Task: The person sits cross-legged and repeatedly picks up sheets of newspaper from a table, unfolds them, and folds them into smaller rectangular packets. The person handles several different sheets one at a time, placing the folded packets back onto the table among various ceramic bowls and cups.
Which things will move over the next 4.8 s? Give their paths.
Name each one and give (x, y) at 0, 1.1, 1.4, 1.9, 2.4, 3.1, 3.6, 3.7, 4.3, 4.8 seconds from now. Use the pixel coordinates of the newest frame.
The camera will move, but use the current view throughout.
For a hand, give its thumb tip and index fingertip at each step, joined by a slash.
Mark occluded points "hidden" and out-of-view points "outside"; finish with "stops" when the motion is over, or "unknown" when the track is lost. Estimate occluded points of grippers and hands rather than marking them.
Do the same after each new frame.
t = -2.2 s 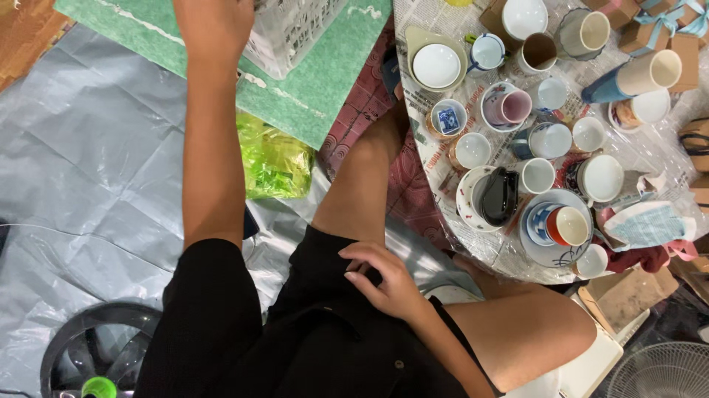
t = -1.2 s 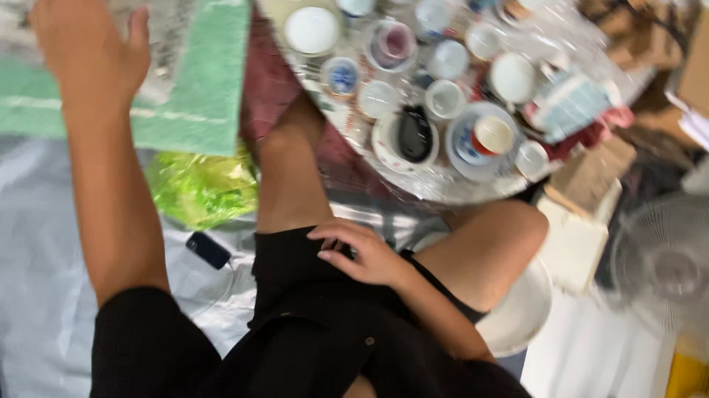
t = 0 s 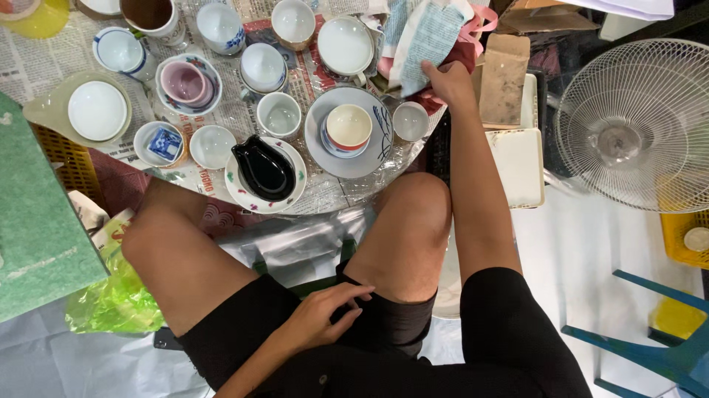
newspaper sheet with blue panels: (427, 39) (441, 50) (451, 85) (282, 243) (261, 226) (226, 253) (230, 216) (215, 223) (164, 331) (216, 300)
shallow pink bowl: hidden hidden (431, 104) (302, 264) (274, 243) (266, 277) (215, 308) (211, 313) (227, 277) (280, 272)
left hand: (357, 315)/(372, 286) (365, 303)/(378, 275) (373, 316)/(388, 280) (351, 360)/(354, 328) (232, 316)/(196, 300) (252, 345)/(233, 316) (160, 341)/(178, 325) (147, 347)/(170, 329) (181, 301)/(200, 289) (228, 305)/(243, 280)
right hand: (423, 60)/(433, 77) (460, 47)/(484, 28) (484, 103)/(515, 78) (336, 236)/(356, 207) (328, 231)/(341, 192) (314, 259)/(314, 216) (290, 249)/(282, 223) (273, 260)/(263, 236) (259, 280)/(249, 271) (309, 271)/(303, 258)

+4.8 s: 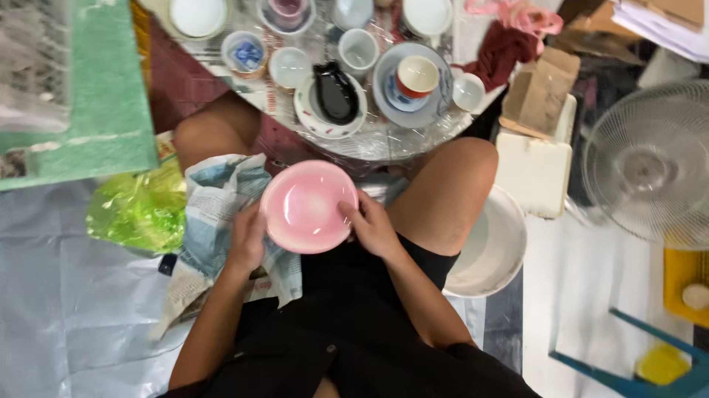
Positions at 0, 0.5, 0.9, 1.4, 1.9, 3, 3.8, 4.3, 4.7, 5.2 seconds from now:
newspaper sheet with blue panels: (219, 221) (219, 221) (219, 221) (219, 221) (250, 206) (215, 185) (157, 188) (188, 194) (203, 179) (218, 153)
shallow pink bowl: (310, 207) (495, 52) (488, 17) (471, 24) outside stops
left hand: (264, 214)/(279, 201) (316, 201)/(329, 191) (299, 205)/(308, 194) (302, 214)/(301, 188) (273, 210)/(261, 187) (145, 223)/(129, 204) (14, 222)/(26, 233) (75, 187)/(46, 177) unknown
right hand: (341, 205)/(335, 197) (514, 74)/(506, 69) (503, 18)/(499, 19) (480, 26)/(485, 18) (377, 77)/(391, 46) (252, 200)/(258, 150) (281, 162)/(296, 120) (193, 153)/(186, 66) (238, 110)/(234, 100) (265, 114)/(262, 110)

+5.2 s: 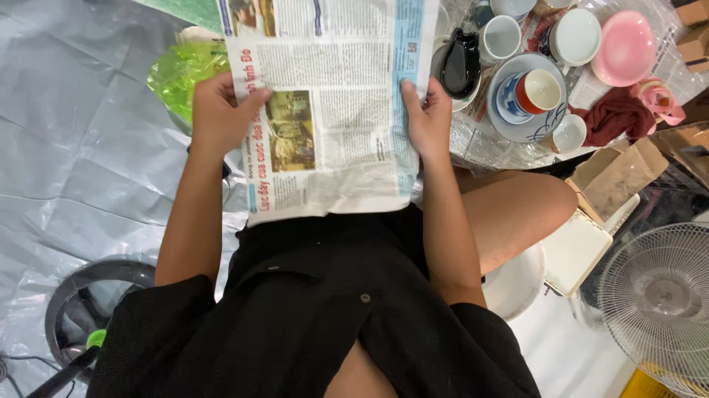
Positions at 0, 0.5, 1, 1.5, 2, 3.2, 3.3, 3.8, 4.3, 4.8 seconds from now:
newspaper sheet with blue panels: (330, 94) (318, 98) (324, 87) (325, 125) (311, 123) (294, 124) (296, 124) (296, 127) (304, 141) (312, 149)
left hand: (265, 91)/(264, 82) (254, 76)/(255, 70) (240, 102)/(244, 90) (234, 90)/(242, 86) (234, 84)/(214, 82) (340, 178)/(343, 162) (342, 180)/(345, 160) (332, 181)/(337, 159) (234, 222)/(242, 207) (313, 112)/(302, 81)
right hand: (406, 84)/(404, 79) (388, 93)/(388, 82) (398, 102)/(398, 93) (407, 98)/(400, 93) (414, 100)/(403, 97) (399, 112)/(386, 100) (372, 125)/(392, 104) (360, 150)/(363, 132) (376, 154)/(377, 138) (372, 162)/(374, 142)

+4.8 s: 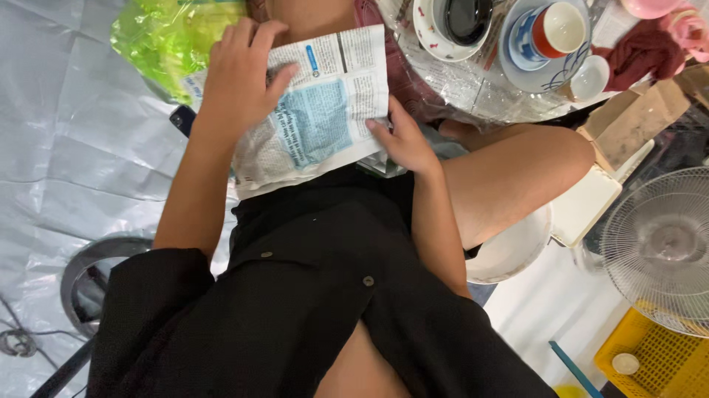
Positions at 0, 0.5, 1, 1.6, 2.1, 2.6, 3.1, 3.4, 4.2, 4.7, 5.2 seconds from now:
newspaper sheet with blue panels: (299, 113) (296, 111) (297, 101) (320, 132) (339, 135) (333, 123) (340, 98) (330, 109) (314, 65) (318, 83) (323, 123)
left hand: (295, 69)/(278, 32) (266, 55)/(259, 50) (254, 42)/(248, 39) (325, 93)/(313, 81) (281, 86)/(265, 78) (294, 107)/(290, 69) (283, 78)/(276, 68) (266, 83)/(258, 79) (277, 83)/(275, 80) (271, 90)/(271, 82) (246, 101)/(274, 100)
right hand: (367, 124)/(368, 100) (373, 133)/(371, 125) (388, 110)/(393, 100) (367, 83)/(378, 54) (407, 88)/(415, 79) (401, 79)/(409, 67) (399, 96)/(424, 38) (408, 80)/(425, 70) (354, 96)/(359, 75) (369, 96)/(375, 81) (391, 86)/(384, 90)

